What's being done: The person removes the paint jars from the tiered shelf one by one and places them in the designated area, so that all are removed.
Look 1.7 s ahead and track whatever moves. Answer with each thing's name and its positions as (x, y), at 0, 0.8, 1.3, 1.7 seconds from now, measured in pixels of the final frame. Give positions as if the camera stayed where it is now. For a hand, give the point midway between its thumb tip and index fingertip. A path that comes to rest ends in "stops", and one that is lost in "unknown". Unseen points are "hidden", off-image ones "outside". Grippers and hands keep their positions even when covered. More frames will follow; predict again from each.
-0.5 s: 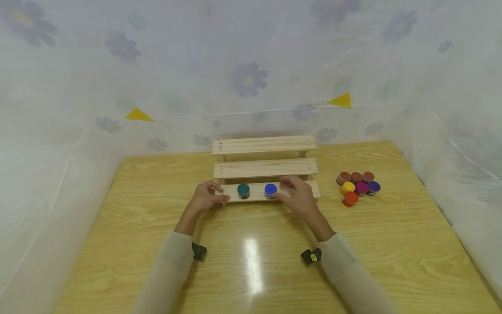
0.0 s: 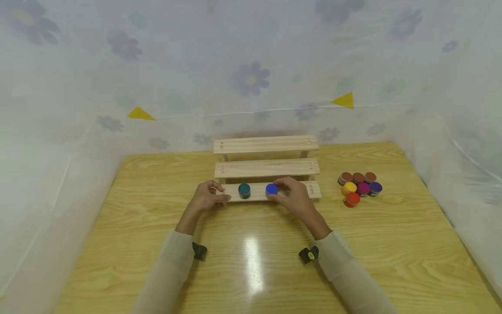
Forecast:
blue-lidded paint jar: (271, 191) (285, 191) (304, 191) (322, 190)
right hand: (273, 191) (286, 192) (304, 191) (322, 190)

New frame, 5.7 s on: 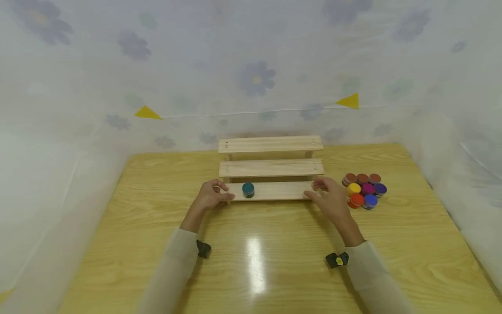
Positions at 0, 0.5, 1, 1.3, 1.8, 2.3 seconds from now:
teal paint jar: (248, 189) (248, 189) (248, 189) (248, 190) (250, 190) (269, 189)

